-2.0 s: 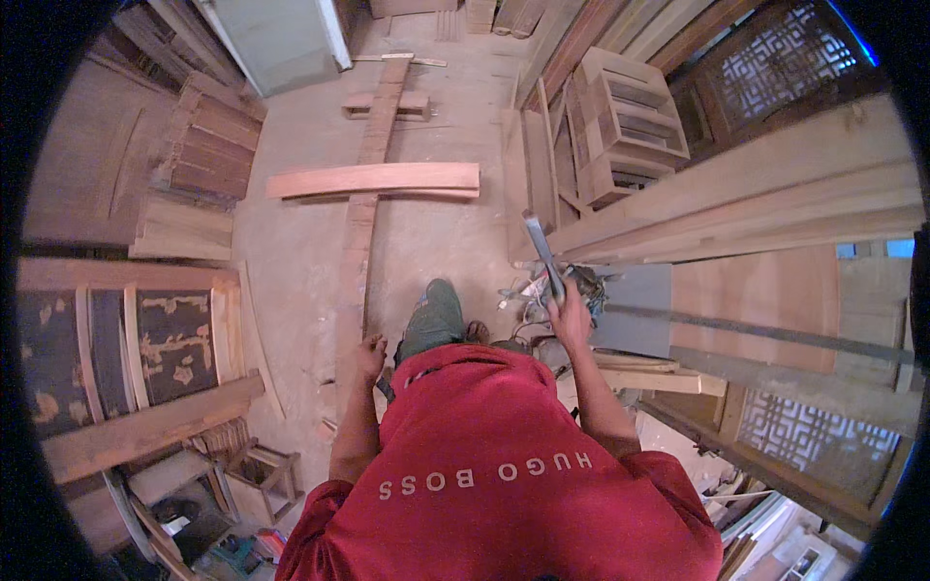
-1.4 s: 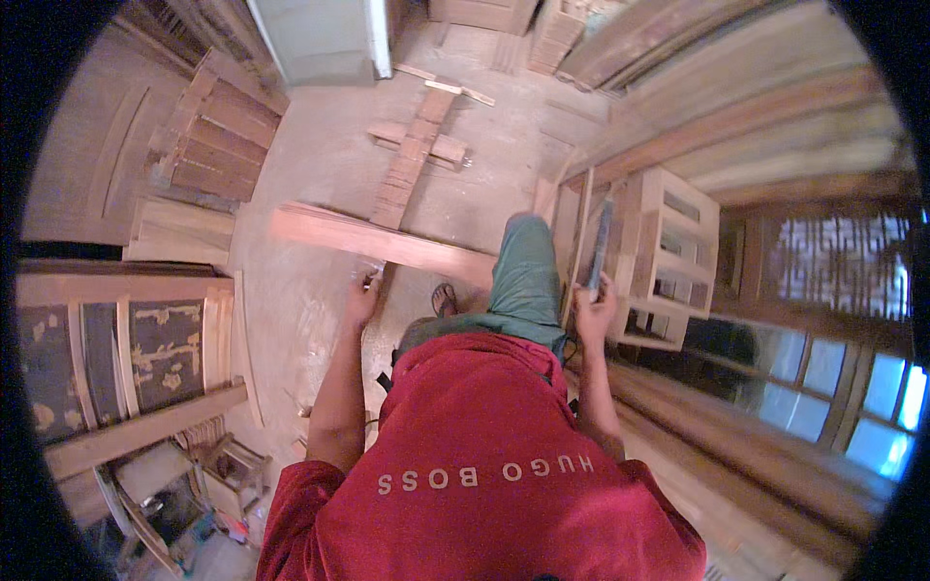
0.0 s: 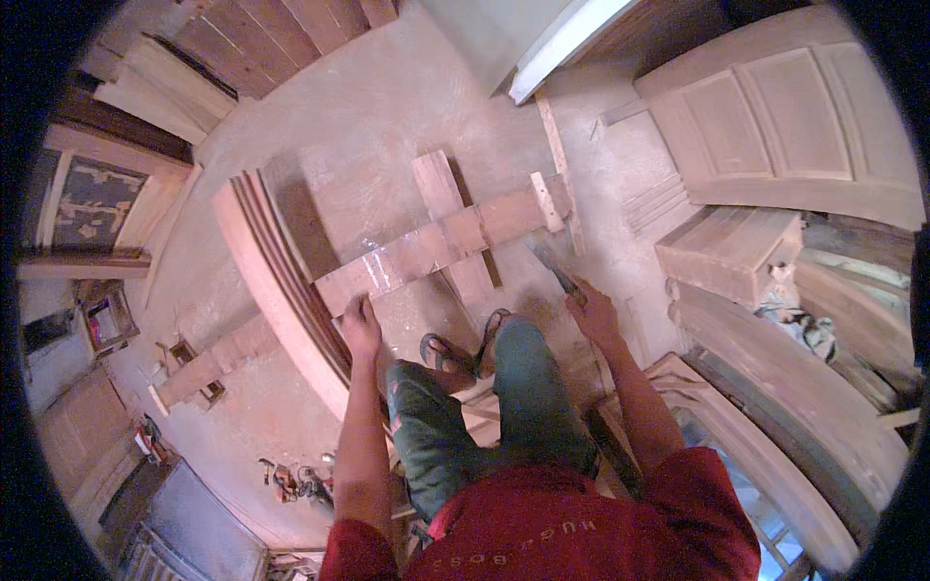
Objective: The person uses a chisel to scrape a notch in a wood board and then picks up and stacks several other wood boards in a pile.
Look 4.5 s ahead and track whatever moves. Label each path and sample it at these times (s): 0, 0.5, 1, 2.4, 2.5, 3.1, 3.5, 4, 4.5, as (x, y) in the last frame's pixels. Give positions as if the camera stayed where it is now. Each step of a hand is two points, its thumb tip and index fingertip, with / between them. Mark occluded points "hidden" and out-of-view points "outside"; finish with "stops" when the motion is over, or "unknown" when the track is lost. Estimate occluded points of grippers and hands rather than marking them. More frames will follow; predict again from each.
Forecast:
metal chisel: (558, 273) (525, 263) (512, 259) (492, 246) (493, 250) (451, 233) (461, 254) (449, 261) (462, 261)
left hand: (367, 297)/(366, 291) (388, 241)/(373, 237) (383, 237)/(371, 235) (375, 237)/(366, 234) (366, 239)/(357, 235) (343, 253)/(336, 251) (341, 255)/(335, 251) (339, 257)/(333, 251) (333, 259)/(330, 253)
right hand: (567, 300)/(572, 277) (543, 290)/(543, 273) (532, 287)/(529, 269) (511, 258)/(506, 241) (514, 265)/(509, 248) (487, 248)/(476, 234) (498, 260)/(479, 249) (487, 265)/(467, 256) (490, 268)/(475, 258)

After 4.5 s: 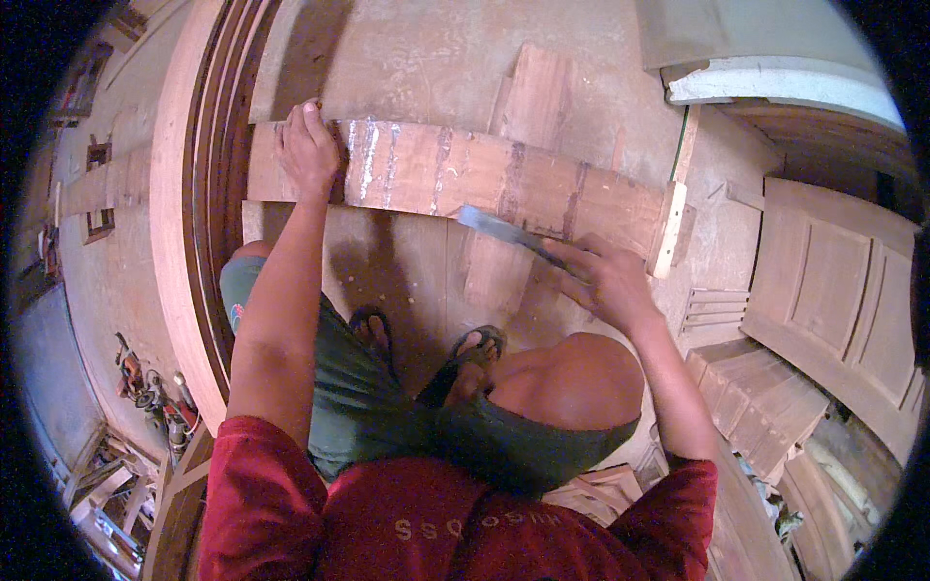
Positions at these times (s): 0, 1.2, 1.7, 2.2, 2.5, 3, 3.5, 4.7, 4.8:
metal chisel: (519, 237) (524, 208) (516, 182) (525, 182) (521, 173) (517, 161) (508, 192) (370, 201) (340, 194)
left hand: (308, 107)/(311, 101) (316, 111)/(317, 106) (324, 110)/(320, 107) (319, 109)/(318, 107) (322, 111)/(317, 109) (321, 111)/(317, 108) (324, 103)/(316, 103) (169, 132)/(159, 134) (170, 134)/(160, 137)
right hand: (556, 276)/(545, 244) (548, 245)/(542, 210) (555, 230)/(556, 199) (553, 220)/(550, 187) (550, 213)/(547, 180) (563, 197)/(557, 165) (566, 217)/(548, 187) (416, 226)/(397, 195) (401, 226)/(382, 195)

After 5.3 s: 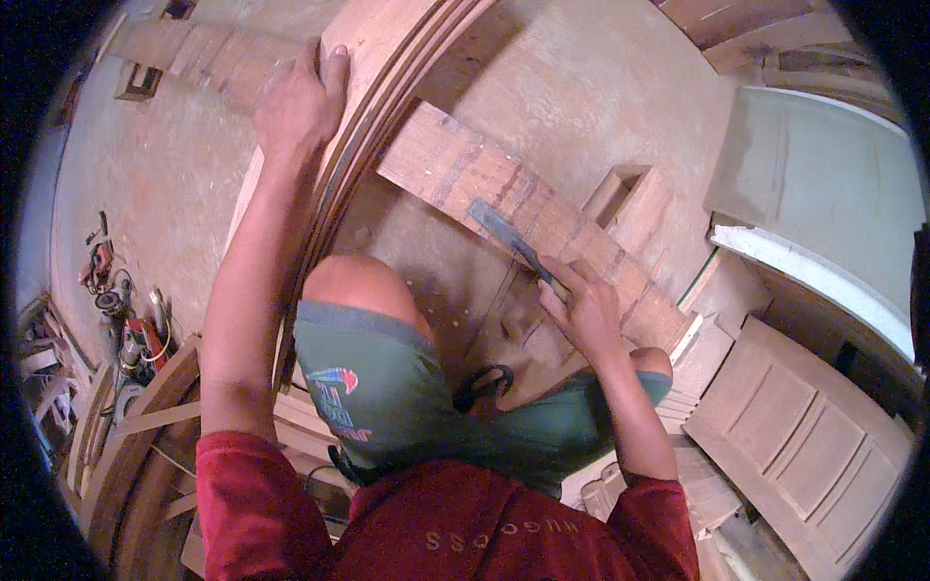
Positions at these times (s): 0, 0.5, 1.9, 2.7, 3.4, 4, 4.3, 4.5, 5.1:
metal chisel: (517, 244) (581, 293) (549, 281) (521, 251) (531, 276) (533, 262) (534, 251) (538, 263) (546, 225)
right hand: (533, 282)/(530, 247) (596, 334)/(602, 308) (559, 313)/(566, 282) (526, 309)/(539, 277) (532, 315)/(547, 290) (528, 296)/(544, 274) (532, 293)/(548, 269) (536, 297)/(551, 273) (537, 273)/(554, 251)

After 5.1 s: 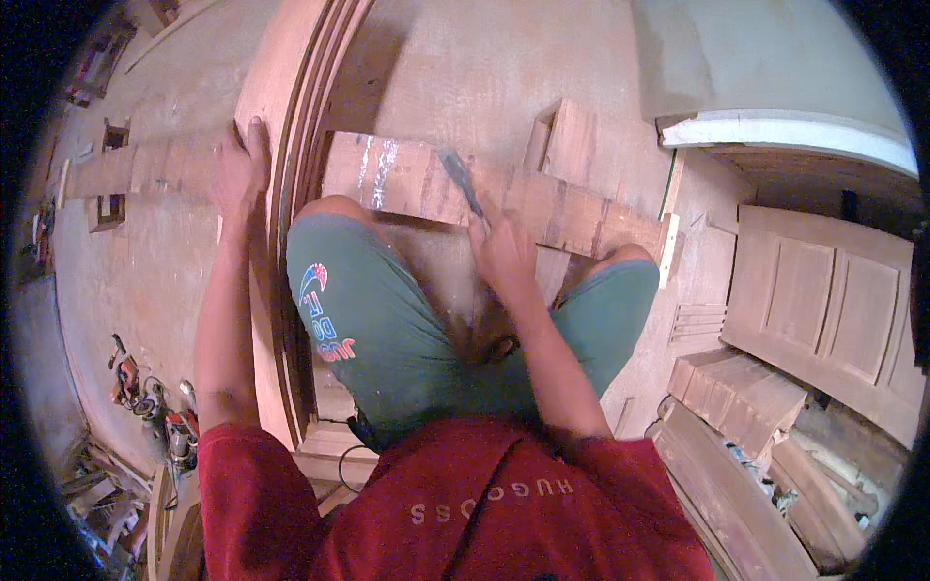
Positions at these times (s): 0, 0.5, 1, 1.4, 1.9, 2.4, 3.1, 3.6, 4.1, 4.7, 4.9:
metal chisel: (465, 187) (494, 245) (486, 234) (476, 204) (463, 167) (475, 180) (445, 182) (414, 194) (388, 206) (424, 172) (386, 152)
right hand: (475, 231)/(484, 206) (501, 275)/(510, 251) (498, 276)/(505, 249) (491, 233)/(500, 211) (493, 199)/(492, 175) (501, 198)/(492, 175) (482, 201)/(473, 178) (442, 216)/(432, 192) (439, 231)/(432, 209) (441, 196)/(436, 169) (413, 191)/(409, 166)

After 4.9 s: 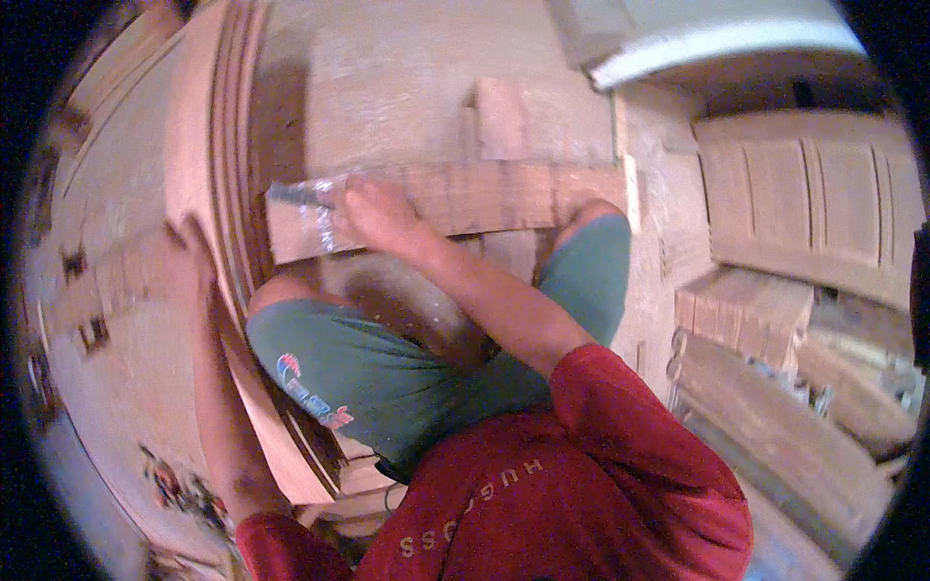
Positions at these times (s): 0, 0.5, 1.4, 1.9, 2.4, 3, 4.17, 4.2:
metal chisel: (305, 198) (586, 218) (633, 268) (629, 272) (626, 277) (641, 308) (606, 429) (610, 429)
left hand: (183, 219)/(157, 230) (158, 238)/(138, 248) (323, 224)/(297, 202) (406, 255)/(404, 216) (474, 212)/(462, 174) (524, 287)/(546, 276) (480, 356)/(462, 344) (489, 337)/(469, 325)
right hand: (344, 226)/(332, 202) (582, 249)/(595, 237) (598, 310)/(606, 295) (600, 317)/(606, 305) (598, 321)/(601, 312) (611, 345)/(615, 327) (590, 475)/(587, 474) (591, 472)/(587, 471)

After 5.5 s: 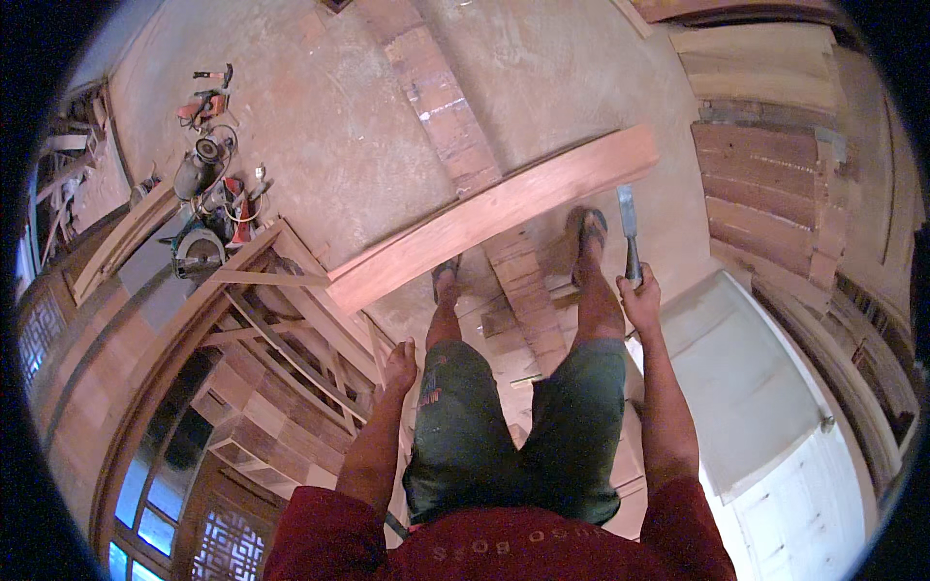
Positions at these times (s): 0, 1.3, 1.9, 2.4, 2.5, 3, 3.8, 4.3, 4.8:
metal chisel: (631, 238) (660, 154) (675, 165) (528, 161) (515, 157) (493, 150) (489, 138) stops
stack of pinkish wood boards: (487, 214) (521, 240) (517, 270) (503, 255) stops
left hand: (413, 339)/(410, 341) (459, 224)/(443, 238) (465, 241)/(447, 249) (481, 243)/(458, 260) stops
right hand: (622, 277)/(632, 273) (669, 163)/(660, 172) (677, 182)/(675, 186) (556, 157)/(549, 145) (540, 147)/(534, 138) (499, 125)/(494, 118) (493, 121)/(486, 112) (499, 111)/(493, 104) (520, 131)/(512, 116)

